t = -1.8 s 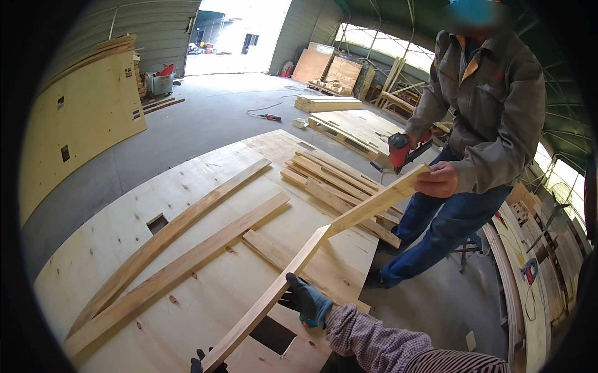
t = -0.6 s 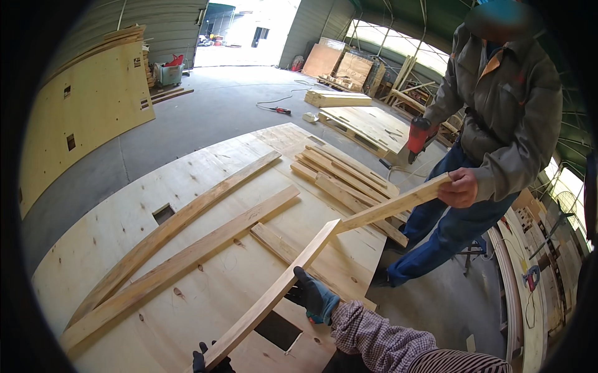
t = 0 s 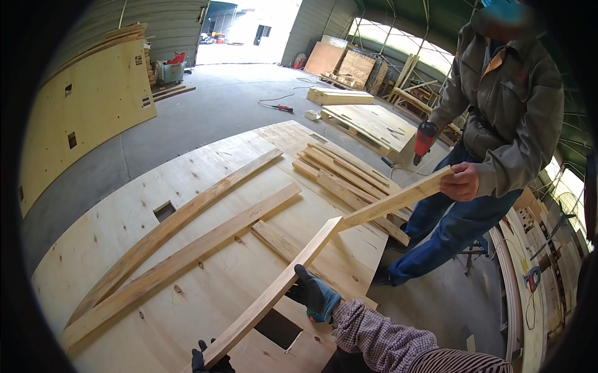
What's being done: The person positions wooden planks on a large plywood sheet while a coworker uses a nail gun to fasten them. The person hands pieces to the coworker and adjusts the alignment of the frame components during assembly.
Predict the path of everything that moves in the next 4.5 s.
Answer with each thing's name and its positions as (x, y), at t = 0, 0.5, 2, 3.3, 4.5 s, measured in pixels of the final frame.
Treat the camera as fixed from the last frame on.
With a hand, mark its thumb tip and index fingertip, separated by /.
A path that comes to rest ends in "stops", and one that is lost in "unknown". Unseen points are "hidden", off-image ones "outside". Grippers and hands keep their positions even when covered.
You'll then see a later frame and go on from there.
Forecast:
right hand: (299, 266)/(289, 272) (300, 266)/(289, 271) (303, 266)/(292, 268) (353, 240)/(314, 243) unknown

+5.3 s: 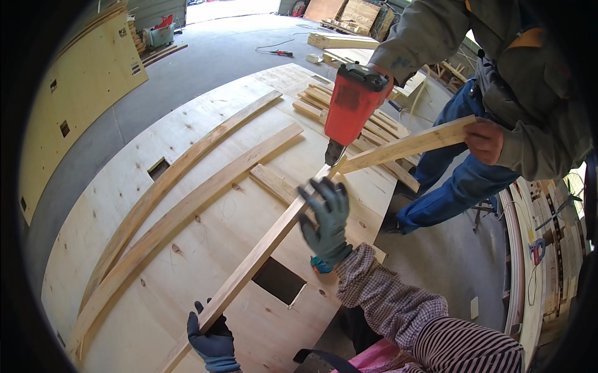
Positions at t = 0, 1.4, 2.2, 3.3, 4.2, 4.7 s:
long wooden plank: (252, 262) (257, 260) (241, 256) (299, 256) (306, 240) (304, 235)
left hand: (188, 314)/(196, 302) (192, 317)/(196, 306) (184, 319)/(175, 301) (223, 341)/(221, 318) (201, 335)/(213, 315) (194, 332)/(207, 314)
right hand: (304, 210)/(308, 188) (287, 225)/(288, 217) (288, 208)/(278, 208) (369, 161)/(347, 163) (356, 169)/(351, 173) (353, 168)/(341, 173)

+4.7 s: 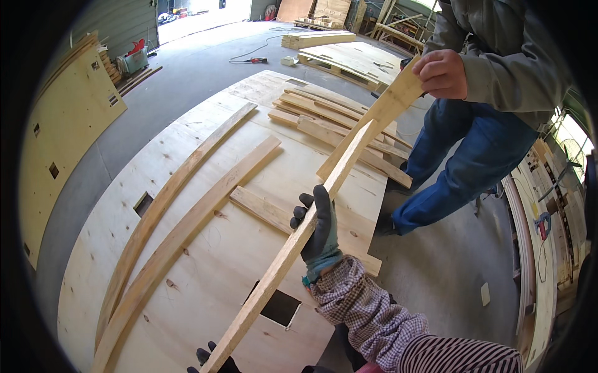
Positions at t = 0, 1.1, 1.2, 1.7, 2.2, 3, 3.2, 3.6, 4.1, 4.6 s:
long wooden plank: (278, 269) (273, 271) (274, 271) (268, 257) (244, 262) (257, 242) (254, 234) (177, 328) outside outside
left hand: (193, 368)/(203, 349) (189, 370)/(197, 350) (192, 371)/(195, 348) outside/(163, 360) outside unknown
right hand: (322, 189)/(313, 193) (319, 189)/(313, 191) (320, 191)/(312, 187) (336, 181)/(302, 161) (366, 137)/(300, 128) (375, 109)/(319, 112) (377, 89)/(334, 109) (383, 91)/(361, 107) (377, 151)/(375, 171) (406, 134)/(404, 165)

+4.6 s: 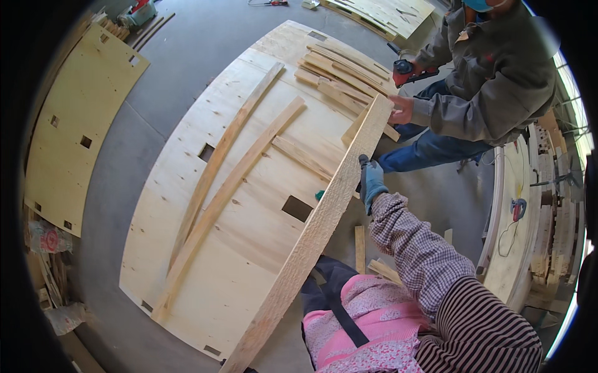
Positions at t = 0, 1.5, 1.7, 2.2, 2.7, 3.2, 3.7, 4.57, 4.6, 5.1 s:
long wooden plank: (310, 242) (322, 237) (322, 234) (320, 231) (323, 232) (328, 231) (326, 233) (312, 245) (312, 246) (306, 248)
left hand: outside/(225, 361) (225, 356)/(225, 342) (223, 354)/(223, 339) (219, 355)/(220, 340) (224, 350)/(225, 335) (226, 347)/(227, 334) (225, 348)/(227, 334) (219, 353)/(221, 340) (219, 353)/(222, 340) (227, 346)/(228, 335)
right hand: (363, 154)/(361, 164) (388, 137)/(380, 141) (390, 139)/(380, 143) (386, 143)/(379, 149) (390, 146)/(382, 153) (389, 150)/(384, 155) (389, 152)/(383, 156) (371, 166)/(368, 167) (370, 167)/(367, 168) (366, 169)/(363, 170)

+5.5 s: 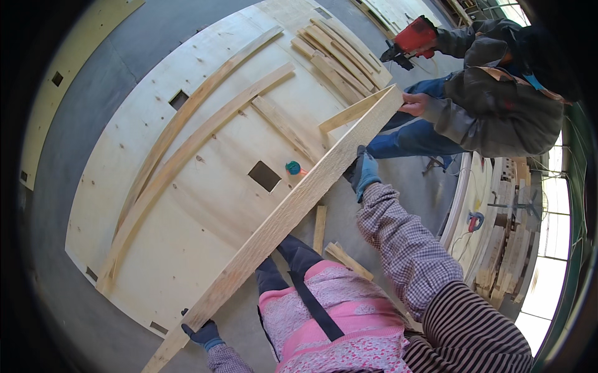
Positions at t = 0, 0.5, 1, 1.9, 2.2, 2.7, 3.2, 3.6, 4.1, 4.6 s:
long wooden plank: (282, 219) (280, 219) (278, 219) (270, 230) stops
right hand: (360, 145)/(355, 147) (358, 144)/(353, 147) (356, 145)/(350, 147) (349, 154)/(342, 158) (350, 151)/(342, 155) (349, 154)/(343, 155) (349, 155)/(345, 156) (350, 151)/(345, 153) stops

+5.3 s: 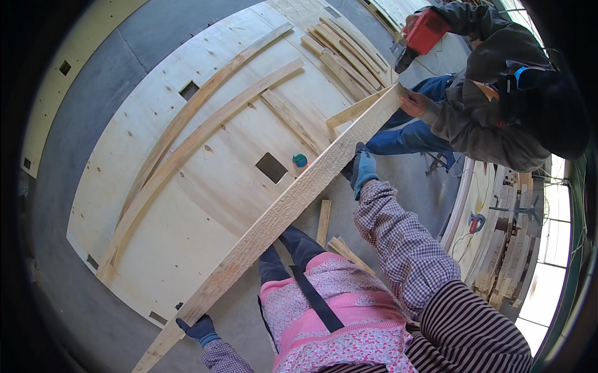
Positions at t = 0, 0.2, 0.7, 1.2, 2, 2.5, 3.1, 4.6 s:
long wooden plank: (277, 218) (277, 219) (278, 218) (278, 218) (280, 217) (282, 212) (282, 215) (322, 165)
right hand: (359, 143)/(352, 145) (358, 143)/(353, 145) (358, 146)/(355, 148) (359, 145)/(354, 146) (362, 142)/(356, 144) (394, 127)/(405, 122) (390, 121)/(390, 126) (347, 154)/(342, 158)

